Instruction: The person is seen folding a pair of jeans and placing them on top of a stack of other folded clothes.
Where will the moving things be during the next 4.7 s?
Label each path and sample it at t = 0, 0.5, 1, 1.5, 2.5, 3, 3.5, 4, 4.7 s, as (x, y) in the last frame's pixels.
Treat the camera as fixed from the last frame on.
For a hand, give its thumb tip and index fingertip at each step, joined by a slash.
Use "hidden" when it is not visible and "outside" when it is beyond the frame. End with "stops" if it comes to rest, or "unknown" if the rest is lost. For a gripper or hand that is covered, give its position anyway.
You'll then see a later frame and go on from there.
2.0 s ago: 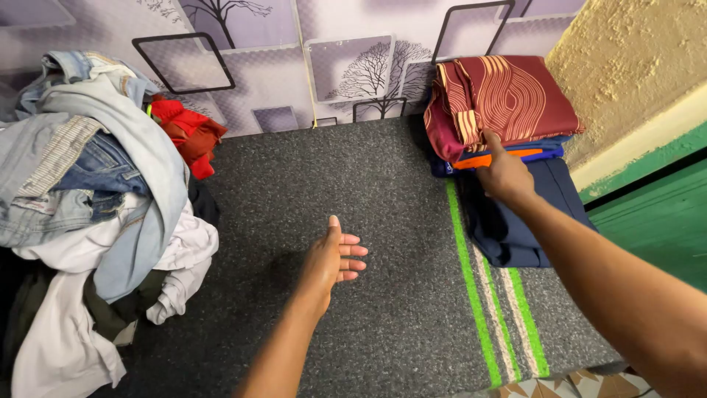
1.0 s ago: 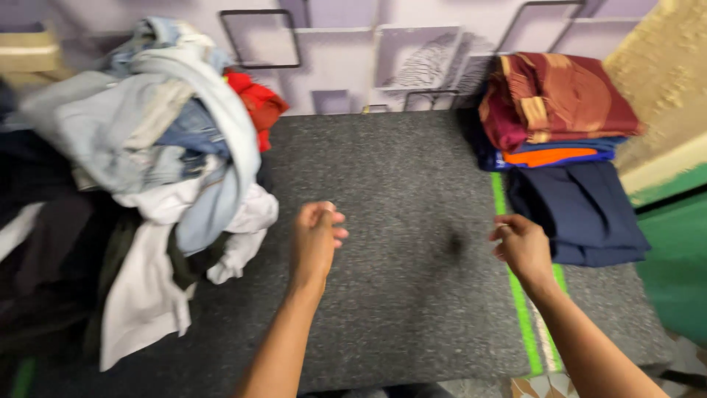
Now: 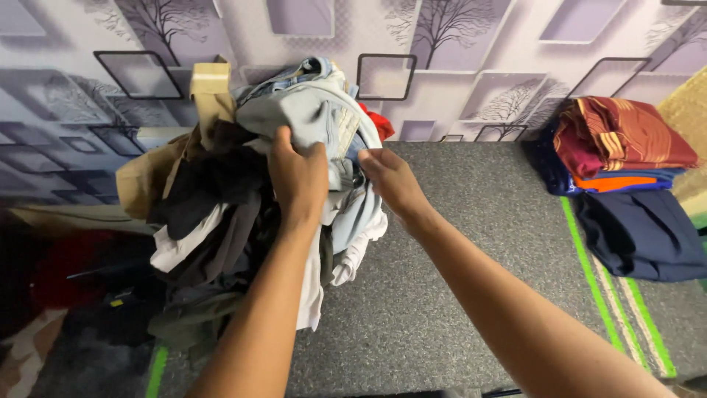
blue jeans with grey inside and cream elastic waistband: (309, 124) (316, 166) (300, 192) (315, 177) (334, 243) (307, 233) (302, 232) (320, 251) (353, 251)
pale light-wash jeans: (329, 91) (329, 91) (329, 91) (329, 91) (329, 91) (329, 91) (332, 95) (342, 108) (342, 104)
left hand: (316, 144)/(298, 133) (309, 215)/(319, 209) (264, 234)/(256, 239) (323, 206)/(330, 222) (270, 145)/(290, 149) (270, 164)/(282, 163) (267, 152)/(274, 148) (291, 159)/(303, 163) (293, 167)/(320, 192)
right hand: (360, 161)/(364, 158) (351, 167)/(364, 169) (360, 246)/(353, 249) (324, 189)/(330, 165) (389, 306)/(339, 252) (387, 166)/(384, 178) (315, 93)/(316, 87) (307, 154)/(329, 145) (308, 149)/(327, 132)

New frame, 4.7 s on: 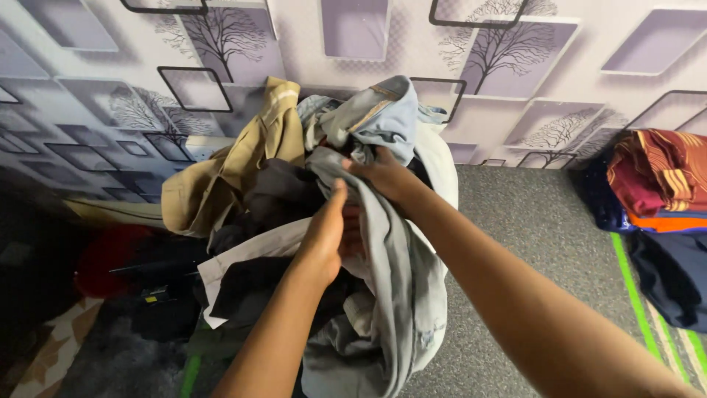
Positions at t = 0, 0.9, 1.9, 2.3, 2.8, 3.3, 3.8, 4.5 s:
blue jeans with grey inside and cream elastic waistband: (392, 271) (390, 262) (442, 245) (545, 270) (497, 250) (570, 277) (578, 232) (557, 230)
left hand: (339, 185)/(362, 210) (352, 142)/(359, 151) (410, 137)/(429, 134) (539, 202)/(545, 242) (482, 316)/(441, 271) (576, 246)/(565, 254) (579, 287)/(531, 272) (544, 285)/(527, 289)
right hand: (351, 165)/(369, 148) (401, 141)/(397, 120) (481, 331)/(413, 306) (615, 125)/(591, 130) (531, 309)/(530, 319) (599, 331)/(571, 316) (587, 272)/(588, 270) (558, 223)/(556, 238)

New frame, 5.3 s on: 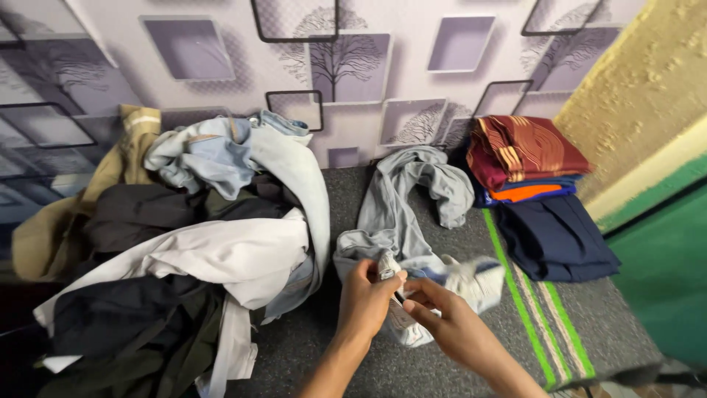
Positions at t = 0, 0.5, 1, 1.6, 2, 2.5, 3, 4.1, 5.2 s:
blue jeans with grey inside and cream elastic waistband: (403, 243) (454, 231) (473, 210) (500, 218) (522, 244) (492, 273) (464, 268) (457, 294) (473, 291)
left hand: (404, 272)/(392, 269) (455, 241)/(437, 233) (502, 237)/(491, 216) (490, 226)/(469, 193) (546, 274)/(546, 280) (463, 255)/(459, 237) (428, 233)/(410, 213) (435, 270)/(449, 254) (449, 277)/(458, 264)
right hand: (407, 305)/(405, 299) (487, 198)/(498, 184) (441, 248)/(431, 249) (452, 238)/(443, 235) (466, 243)/(458, 237) (442, 255)/(433, 245) (409, 221)/(398, 223) (430, 246)/(419, 236) (447, 264)/(433, 251)

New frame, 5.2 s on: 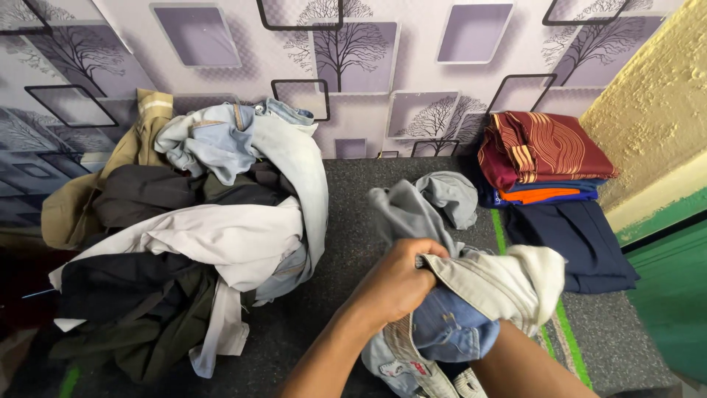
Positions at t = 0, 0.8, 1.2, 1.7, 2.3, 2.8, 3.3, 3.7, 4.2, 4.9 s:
blue jeans with grey inside and cream elastic waistband: (453, 293) (427, 244) (434, 247) (456, 255) (458, 271) (462, 272) (438, 269) (397, 258) (415, 278) (433, 270)
left hand: (428, 276)/(443, 263) (392, 197)/(394, 186) (443, 228)/(438, 196) (479, 255)/(475, 219) (481, 264)/(476, 233) (486, 271)/(480, 239) (455, 256)/(447, 228) (354, 203)/(340, 204) (365, 192)/(351, 171) (404, 210)/(401, 234)
right hand: (447, 262)/(436, 247) (452, 194)/(436, 183) (476, 210)/(445, 188) (487, 253)/(472, 208) (487, 261)/(478, 225) (486, 265)/(483, 228) (457, 247)/(455, 223) (450, 268)/(452, 251) (435, 255)/(425, 243) (461, 215)/(460, 219)

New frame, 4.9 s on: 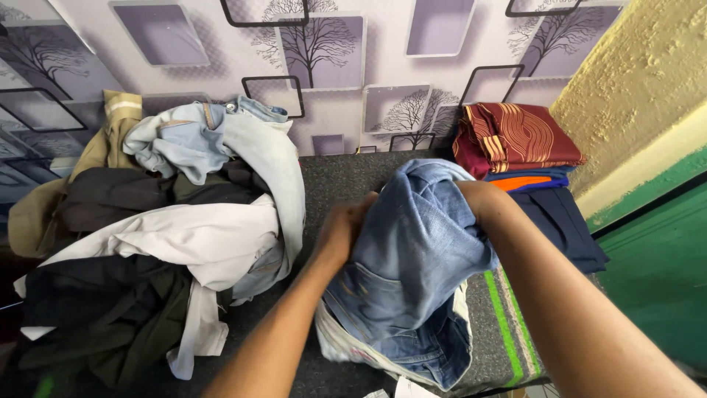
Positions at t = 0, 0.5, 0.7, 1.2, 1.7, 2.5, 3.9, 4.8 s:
blue jeans with grey inside and cream elastic waistband: (407, 260) (391, 244) (402, 254) (374, 266) (381, 263) (397, 265) (339, 253) (349, 186)
left hand: (374, 201)/(373, 226) (355, 204)/(341, 181) (377, 227)/(372, 178) (326, 258)/(302, 263) (337, 196)/(364, 193) (372, 233)/(386, 220) (251, 178)/(262, 167) (34, 181)/outside
right hand: (432, 205)/(431, 208) (443, 193)/(434, 180) (413, 212)/(402, 201) (419, 238)/(407, 226) (405, 259)/(393, 247) (445, 250)/(431, 238) (334, 287)/(325, 283) (388, 150)/(391, 137)

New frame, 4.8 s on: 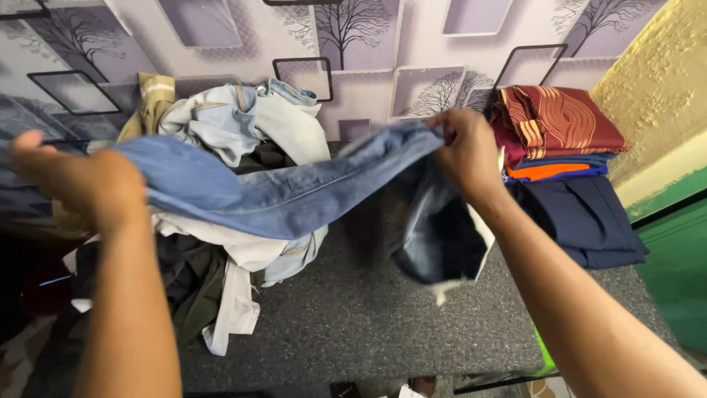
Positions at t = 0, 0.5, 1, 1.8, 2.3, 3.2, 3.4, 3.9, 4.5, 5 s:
blue jeans with grey inside and cream elastic waistband: (387, 177) (393, 263) (390, 238) (435, 236) (437, 186) (445, 253) (447, 250) (445, 260) (430, 252) (441, 287)
left hand: (91, 167)/(40, 136) (409, 229)/(402, 197) (391, 178)/(392, 171) (422, 182)/(415, 201) (457, 186)/(457, 185) (434, 220)/(403, 192) (424, 221)/(406, 197) (439, 269)/(448, 251) (407, 217)/(389, 193) (443, 262)/(445, 257)
right hand: (427, 140)/(432, 126) (421, 203)/(407, 174) (450, 230)/(450, 227) (463, 141)/(466, 147) (429, 194)/(430, 187) (453, 247)/(451, 240) (454, 261)/(451, 253) (446, 266)/(442, 257) (453, 268)/(450, 259) (427, 220)/(425, 214)

